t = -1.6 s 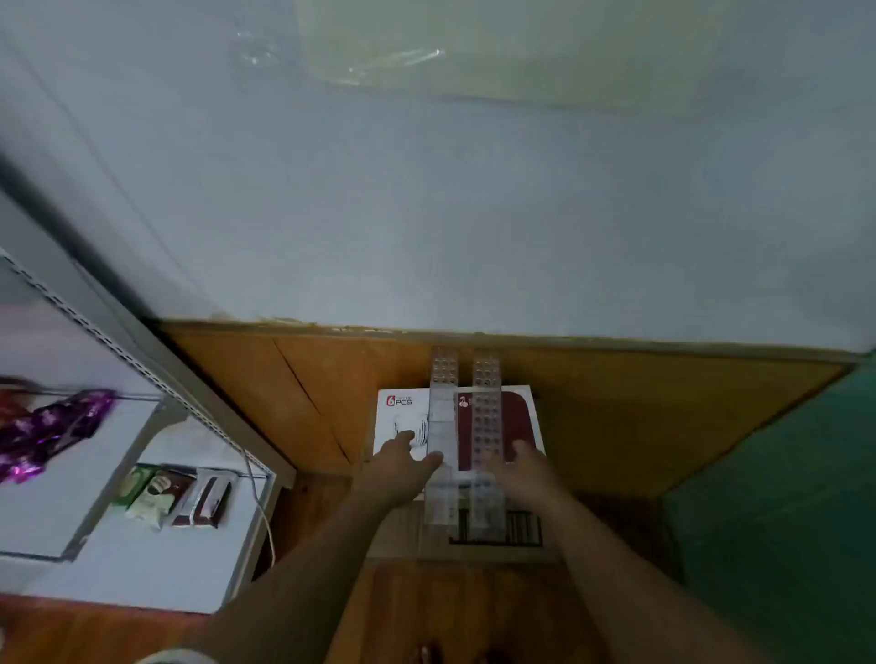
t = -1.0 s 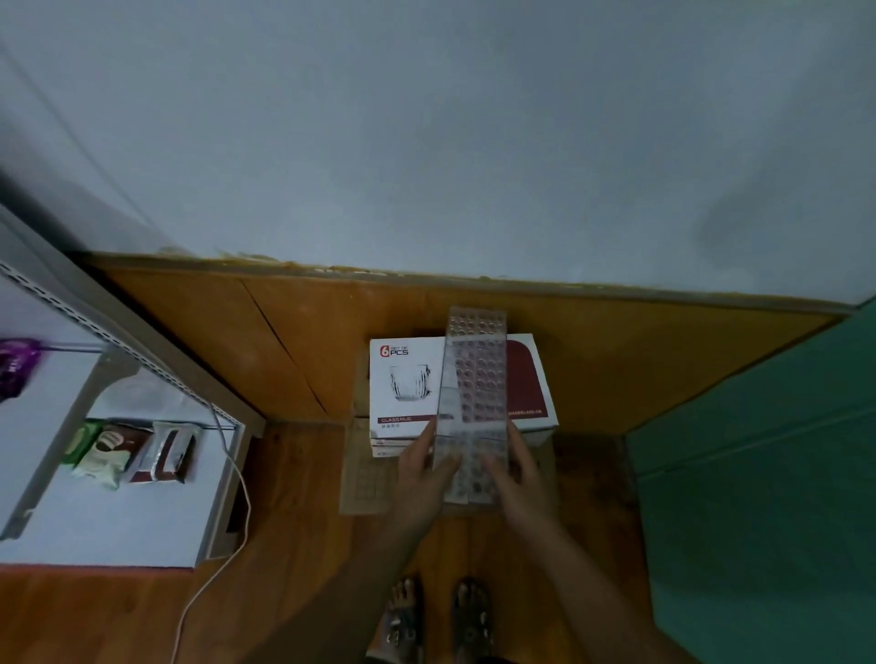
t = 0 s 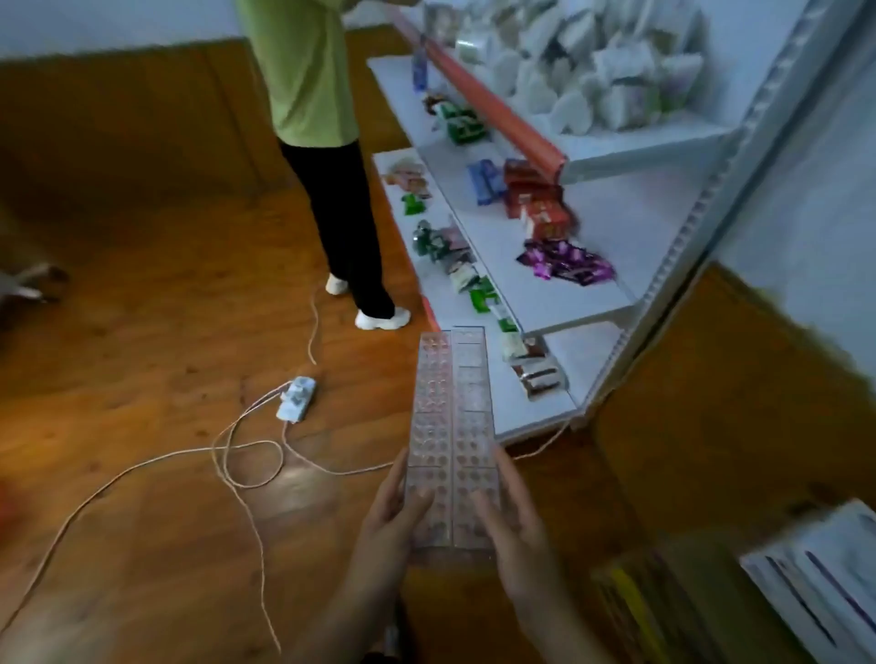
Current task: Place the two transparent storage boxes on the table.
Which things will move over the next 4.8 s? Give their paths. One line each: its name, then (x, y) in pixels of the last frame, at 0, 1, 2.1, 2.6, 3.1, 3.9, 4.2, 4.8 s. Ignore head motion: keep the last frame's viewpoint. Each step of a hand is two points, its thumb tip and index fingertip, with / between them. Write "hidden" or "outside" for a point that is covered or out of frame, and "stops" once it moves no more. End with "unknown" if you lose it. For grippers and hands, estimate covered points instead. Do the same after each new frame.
transparent storage box: (431, 435) (22, 290) hidden outside outside outside outside outside
transparent storage box: (472, 435) (72, 264) outside outside outside outside outside outside
left hand: (436, 488)/(418, 448) (38, 306)/(16, 305) unknown
right hand: (472, 489)/(489, 445) (94, 283)/(87, 260) outside unknown

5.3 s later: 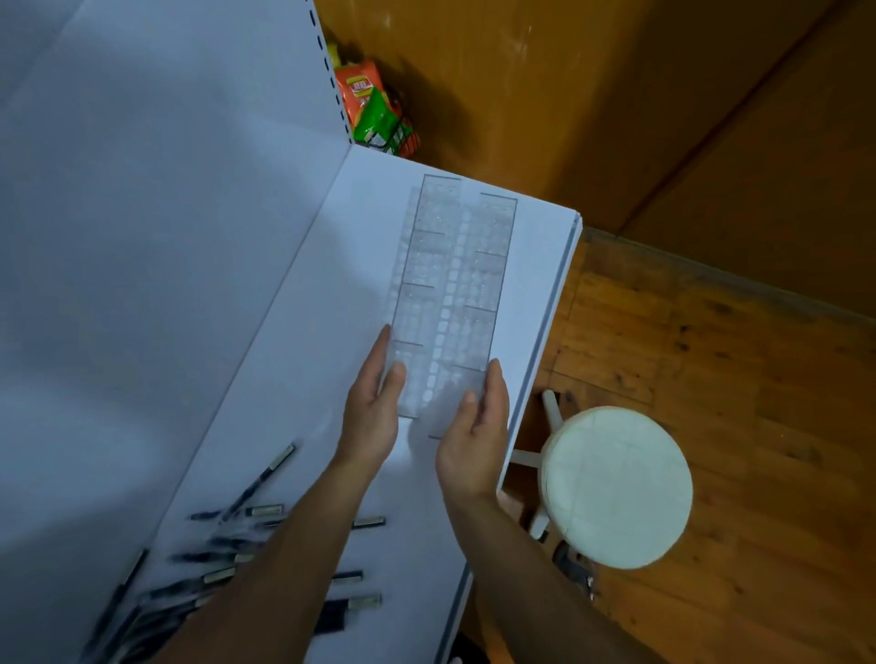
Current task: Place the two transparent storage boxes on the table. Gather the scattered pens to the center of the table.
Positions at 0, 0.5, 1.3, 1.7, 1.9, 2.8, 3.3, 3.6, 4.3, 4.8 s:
transparent storage box: (426, 294) (422, 277) (411, 273) stops
pile of black pens: (205, 575) (205, 575) (205, 575) (205, 575) (205, 575) outside outside outside outside (228, 649)
left hand: (399, 360)/(387, 325) (379, 336)/(374, 304) (342, 438)/(328, 418) outside outside outside outside outside outside outside
right hand: (474, 390)/(496, 360) (471, 378)/(495, 348) (471, 456)/(485, 431) outside/(417, 635) outside outside outside outside outside outside

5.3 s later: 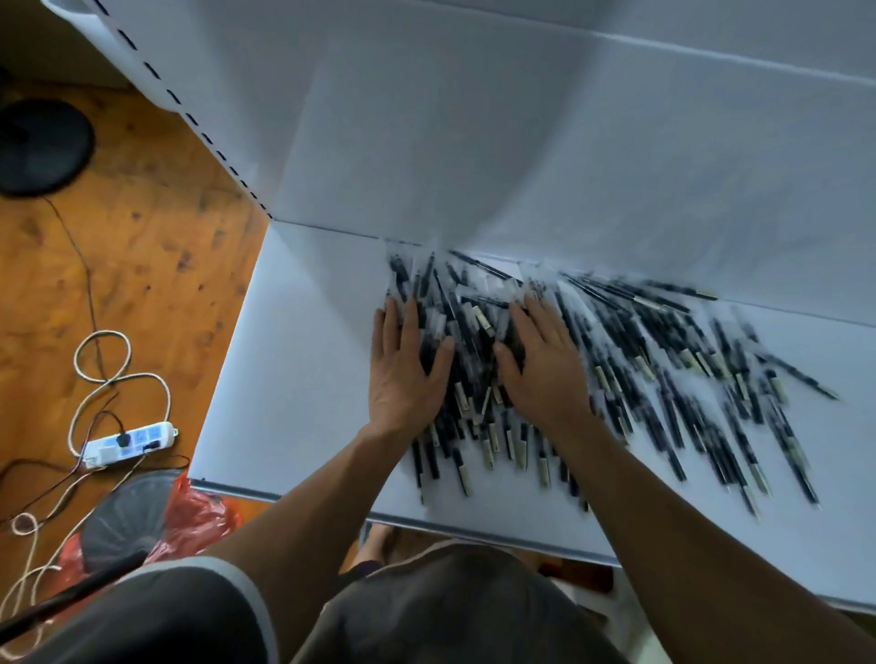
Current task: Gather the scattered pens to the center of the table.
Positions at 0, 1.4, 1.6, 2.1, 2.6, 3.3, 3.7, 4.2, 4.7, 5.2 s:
pile of black pens: (589, 367) (613, 374) (621, 378) (635, 378) (658, 384) (722, 396) (729, 399) (732, 403) (715, 403) (704, 398)
left hand: (450, 338)/(408, 294) (572, 377)/(524, 315) (585, 381)/(539, 318) (606, 382)/(563, 321) (636, 386)/(590, 329) (731, 391)/(688, 341) (747, 388)/(702, 337) (673, 376)/(669, 336) (535, 329)/(506, 302) (645, 397)/(615, 341)
right hand: (499, 342)/(515, 308) (702, 361)/(731, 341) (730, 355)/(767, 336) (778, 347)/(808, 331) (765, 376)/(776, 362) (785, 389)/(793, 367) (781, 386)/(795, 368) (684, 377)/(710, 344) (679, 376)/(705, 345) (733, 387)/(767, 363)

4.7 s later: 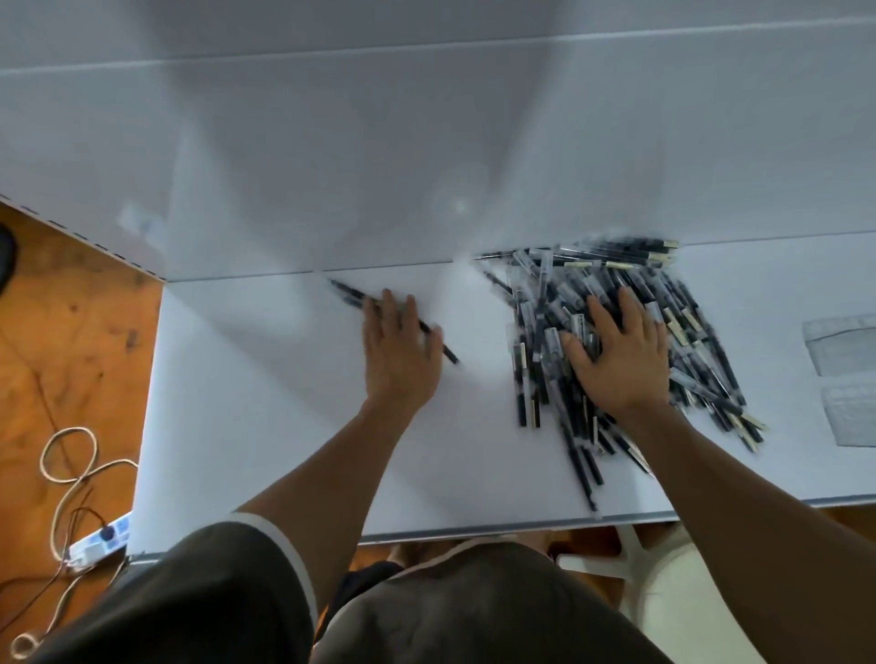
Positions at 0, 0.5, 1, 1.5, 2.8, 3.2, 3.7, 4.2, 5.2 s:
pile of black pens: (609, 349) (592, 348) (604, 346) (622, 344) (627, 339) (633, 340) (643, 349) (623, 345) (623, 345)
black pen with clear cap: hidden hidden hidden hidden hidden hidden (722, 378) (742, 385) (691, 408)
left hand: (431, 323)/(407, 304) (539, 361)/(505, 315) (612, 361)/(545, 321) (645, 347)/(583, 308) (648, 336)/(590, 293) (657, 336)/(609, 291) (654, 336)/(601, 293) (579, 369)/(541, 341) (605, 398)/(581, 390)
right hand: (568, 333)/(593, 297) (614, 331)/(644, 300) (682, 365)/(707, 334) (697, 295)/(698, 270) (725, 327)/(730, 305) (724, 345)/(727, 321) (740, 384)/(735, 345) (755, 394)/(744, 385) (689, 412)/(685, 417)

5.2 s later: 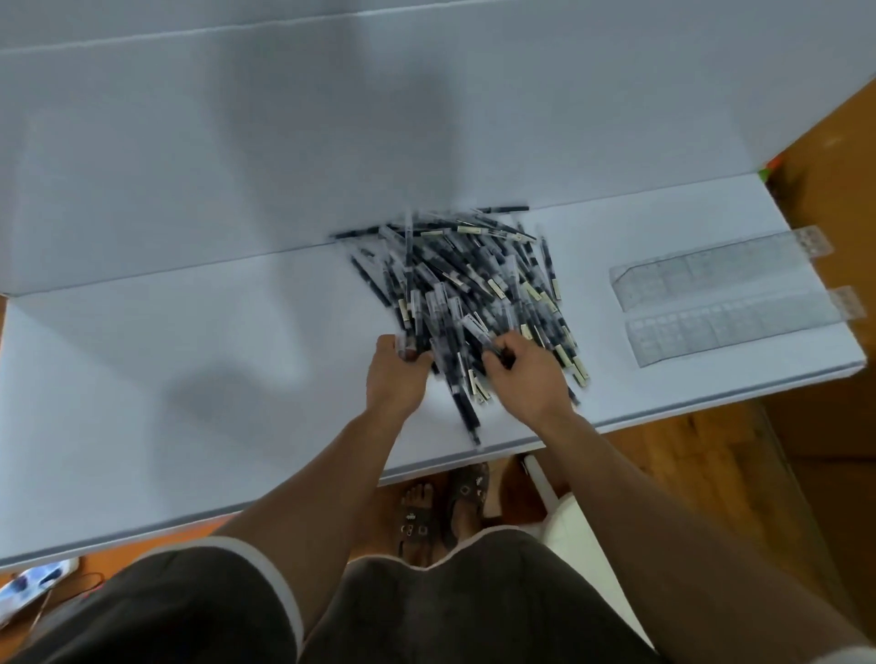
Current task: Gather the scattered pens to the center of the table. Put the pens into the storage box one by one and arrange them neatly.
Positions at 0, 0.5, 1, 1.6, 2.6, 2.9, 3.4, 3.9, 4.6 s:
transparent storage box: (717, 267) (717, 267) (717, 267) (717, 267) (717, 267) (717, 267) (693, 261) (707, 267) (707, 267)
black pen with clear cap: (493, 346) (542, 361) (676, 317) (688, 219) (648, 252) (633, 237) stops
black pen with clear cap: hidden hidden (524, 315) (585, 252) (658, 245) (649, 251) (636, 249) (673, 241) (663, 222)
black pen with clear cap: hidden hidden (497, 322) (569, 275) (625, 288) (619, 293) (609, 291) (636, 283) (604, 256)
left hand: (426, 349)/(409, 346) (441, 336)/(441, 330) (523, 328)/(530, 329) (582, 261)/(594, 264) (650, 261)/(659, 250) (643, 267)/(647, 253) (631, 261)/(642, 253) (666, 253)/(678, 246) (646, 256)/(614, 251)
right hand: (489, 349)/(490, 355) (534, 366)/(531, 374) (691, 294)/(682, 304) (699, 204)/(698, 209) (660, 267)/(666, 266) (671, 298)/(655, 267) (640, 270)/(627, 232) (700, 217)/(680, 223) (678, 202)/(680, 203)

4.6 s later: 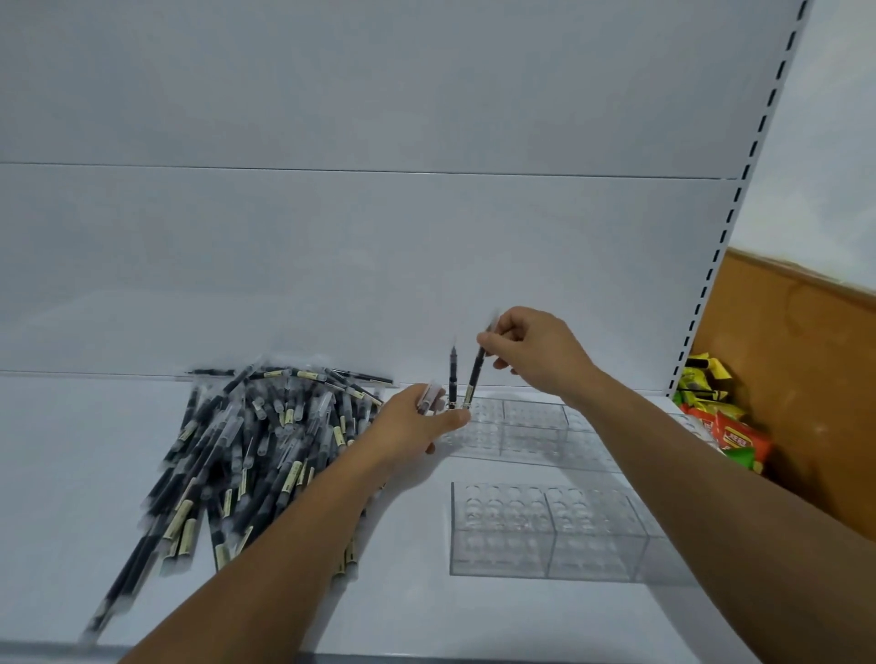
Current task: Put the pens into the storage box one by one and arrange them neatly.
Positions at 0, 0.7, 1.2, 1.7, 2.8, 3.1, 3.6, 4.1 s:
transparent storage box: (554, 431) (554, 431) (572, 442) (565, 432) stops
transparent storage box: (595, 535) (595, 535) (585, 525) (578, 515) stops
black pen with clear cap: (479, 363) (467, 383) stops
black pen with clear cap: (426, 403) (413, 398) (439, 474) (405, 421) (493, 365) (484, 375) (484, 384) (477, 394)
left hand: (471, 406)/(448, 407) (470, 405)/(443, 393) (485, 521)/(483, 479) (450, 427)/(452, 404) (469, 384)/(460, 396) (467, 386)/(458, 400) (445, 379)/(432, 368) (223, 448)/(227, 431)
right hand: (480, 334)/(492, 342) (491, 396)/(500, 383) (488, 405)/(494, 394) (502, 376)/(501, 371) (493, 316)/(507, 320) (481, 326)/(489, 326) (487, 341)/(485, 339) (283, 494)/(312, 496)

